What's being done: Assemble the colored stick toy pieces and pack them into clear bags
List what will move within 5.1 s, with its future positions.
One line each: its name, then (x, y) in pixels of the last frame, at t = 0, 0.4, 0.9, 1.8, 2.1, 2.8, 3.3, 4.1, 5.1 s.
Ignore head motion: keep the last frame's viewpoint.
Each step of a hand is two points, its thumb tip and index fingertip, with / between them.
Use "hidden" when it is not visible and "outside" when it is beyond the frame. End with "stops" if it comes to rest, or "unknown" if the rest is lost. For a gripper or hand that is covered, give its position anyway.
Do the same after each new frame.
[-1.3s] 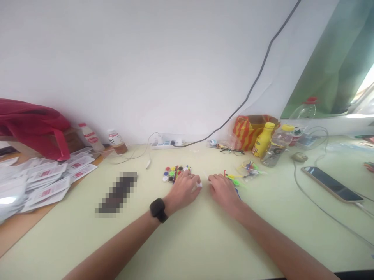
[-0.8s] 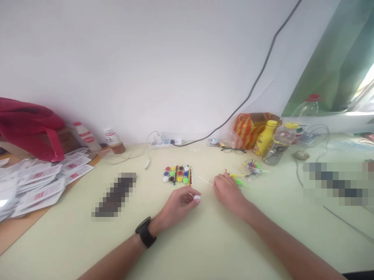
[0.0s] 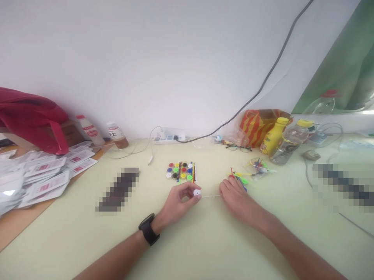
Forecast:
white round spinner base: (197, 193) (196, 191) (201, 192) (202, 199) (206, 195) (204, 194) (207, 199) (222, 184) hidden
white arrow stick: (212, 196) (210, 199) (198, 195) (201, 199) (206, 198) (205, 197) (208, 201) (222, 183) hidden
left hand: (202, 196)/(201, 192) (200, 196)/(200, 188) (208, 201)/(208, 192) (201, 202)/(204, 198) (205, 203)/(206, 203) (203, 198)/(202, 193) (208, 207)/(205, 202) (209, 204)/(207, 207) (244, 170)/(250, 175)
right hand: (231, 194)/(224, 200) (218, 196)/(219, 203) (211, 195)/(207, 197) (211, 197)/(210, 202) (211, 192)/(209, 193) (216, 189)/(225, 205) (207, 198)/(209, 200) (223, 188)/(228, 196) (160, 224)/(160, 197)

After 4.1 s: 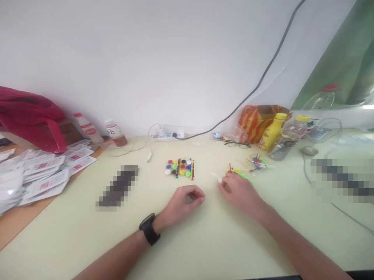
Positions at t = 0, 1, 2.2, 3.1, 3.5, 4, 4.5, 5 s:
white round spinner base: (220, 180) hidden (197, 221) (200, 210) (201, 207) (198, 206) (195, 207) (192, 207)
white arrow stick: (220, 179) hidden (199, 221) (199, 210) (199, 207) (197, 207) (195, 206) (193, 206)
green arrow spinner: (244, 177) (244, 177) (217, 193) (210, 198) (206, 196) (210, 197) stops
blue arrow spinner: (242, 185) (242, 185) (218, 200) (213, 200) (211, 201) stops
yellow arrow spinner: (237, 170) (237, 170) (208, 199) (204, 200) (204, 199) (203, 198) (202, 194) (202, 194)
red arrow spinner: (230, 171) hidden (199, 206) (195, 202) (195, 200) (193, 201) (194, 197) (194, 197)
black arrow spinner: (236, 178) (236, 178) (204, 204) (205, 206) (203, 203) stops
clear plastic bag: (199, 143) (199, 143) (199, 143) (199, 143) (199, 143) (199, 143) (199, 143) (207, 153)
left hand: (206, 199)/(205, 202) (240, 165)/(246, 170) (206, 220)/(208, 186) (209, 214)/(207, 197) (208, 210)/(204, 195) (208, 209)/(208, 197) (204, 204)/(204, 188) (191, 180)/(191, 169)
right hand: (221, 184)/(226, 191) (156, 218)/(157, 192) (210, 213)/(204, 191) (215, 214)/(206, 201) (216, 206)/(209, 202) (213, 208)/(207, 198) (202, 157)/(199, 151) (217, 153)/(213, 153)

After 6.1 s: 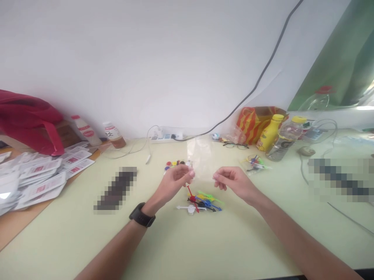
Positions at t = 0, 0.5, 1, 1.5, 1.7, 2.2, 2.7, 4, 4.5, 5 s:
clear plastic bag: (202, 159) (202, 159) (203, 172) (208, 159) (205, 159) (204, 160) (196, 157) (198, 153) (190, 151) (195, 149)
left hand: (194, 173)/(195, 174) (193, 178)/(192, 176) (198, 186)/(195, 188) (192, 172)/(196, 172) (201, 184)/(201, 184) (193, 177)/(191, 182) (194, 175)/(175, 145) (198, 168)/(201, 140) (192, 167)/(193, 136) (202, 170)/(202, 136)
right hand: (214, 175)/(215, 183) (213, 179)/(217, 182) (215, 171)/(214, 178) (227, 162)/(223, 163) (225, 163)/(220, 164) (228, 159)/(227, 164) (222, 164)/(217, 168) (201, 136)/(188, 150) (208, 133)/(192, 145) (202, 135)/(189, 146)

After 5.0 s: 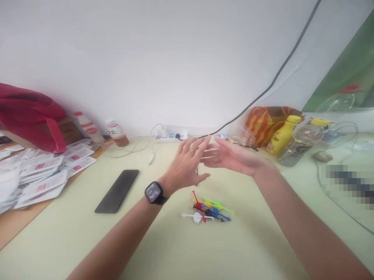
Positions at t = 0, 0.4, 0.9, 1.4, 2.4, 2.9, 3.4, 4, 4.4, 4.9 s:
green arrow spinner: (218, 205) (218, 205) (219, 201) (231, 141) (212, 164) (218, 156) (219, 157) (209, 157) (217, 158) (212, 165)
clear plastic bag: (205, 153) (196, 149) (195, 147) (203, 159) (209, 164) (213, 168) (214, 168) (216, 167) (222, 166) (215, 152)
left hand: (211, 176)/(212, 139) (194, 163)/(188, 133) (194, 161)/(190, 137) (195, 172)/(203, 152) (209, 178)/(215, 158) (130, 168)/(128, 157) unknown
right hand: (213, 138)/(198, 149) (216, 166)/(221, 169) (232, 210)/(234, 203) (241, 141)/(237, 144) (219, 157)/(216, 154) (225, 150)/(226, 153) (224, 150)/(225, 153) (217, 153)/(217, 154) (221, 150)/(220, 149) (230, 132)/(228, 132)

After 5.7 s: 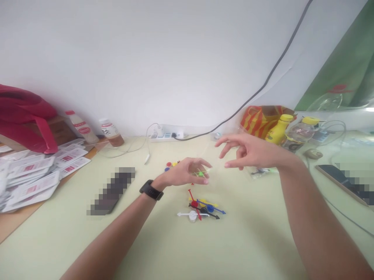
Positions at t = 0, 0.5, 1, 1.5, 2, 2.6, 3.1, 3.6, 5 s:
green arrow spinner: (200, 173) (196, 168) (191, 161) (193, 166) (197, 167) (197, 165) (203, 169) (205, 168) (214, 172)
blue arrow spinner: (210, 208) (210, 208) (210, 208) (218, 200) (231, 132) (224, 145) (213, 152) (212, 166) (216, 168)
clear plastic bag: (205, 157) (200, 152) (191, 145) (195, 151) (202, 151) (205, 150) (210, 153) (211, 152) (215, 157)
left hand: (210, 184)/(213, 169) (204, 177)/(203, 168) (200, 167)/(197, 156) (204, 173)/(203, 161) (207, 176)/(205, 165) (207, 172)/(205, 163) (214, 178)/(212, 163) (216, 177)/(214, 163) (210, 176)/(207, 147)
right hand: (226, 164)/(216, 147) (226, 150)/(219, 139) (204, 208)/(203, 202) (215, 194)/(213, 195) (239, 122)/(243, 122) (225, 143)/(223, 138) (220, 142)/(224, 142) (222, 145)/(219, 144) (219, 152)/(218, 157)

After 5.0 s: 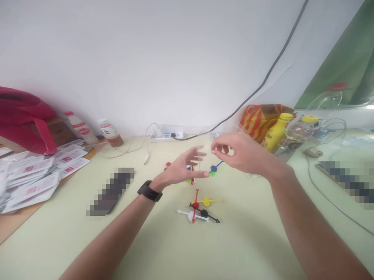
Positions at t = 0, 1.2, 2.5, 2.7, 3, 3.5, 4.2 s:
white round spinner base: (192, 215) (192, 215) (192, 215) (192, 215) (192, 215) (209, 212) (214, 207)
white arrow stick: (193, 215) (193, 215) (193, 215) (193, 215) (193, 215) (208, 212) (216, 208)
green arrow spinner: (212, 173) hidden hidden hidden (196, 182) (198, 182) (205, 165)
blue arrow spinner: (214, 168) (187, 163) (200, 174) (195, 166) (193, 175) (191, 181) (209, 165)
yellow arrow spinner: (207, 202) (219, 179) (204, 175) (203, 164) (195, 171) (195, 177) (211, 161)
red arrow spinner: (196, 205) (196, 205) (196, 205) (196, 205) (194, 211) (220, 214) (233, 158)
black arrow spinner: (204, 213) (204, 213) (204, 213) (204, 213) (212, 213) (224, 213) (238, 206)
clear plastic bag: (213, 157) (190, 147) (205, 157) (202, 150) (190, 158) (190, 164) (208, 152)
left hand: (209, 176)/(206, 148) (198, 171)/(197, 159) (213, 181)/(211, 169) (212, 172)/(210, 163) (205, 175)/(205, 165) (203, 186)/(200, 171) (219, 172)/(215, 160)
right hand: (218, 152)/(217, 157) (225, 178)/(227, 181) (218, 146)/(213, 147) (224, 143)/(222, 148) (202, 217)/(192, 216) (223, 214)/(221, 221) (235, 155)/(241, 157)

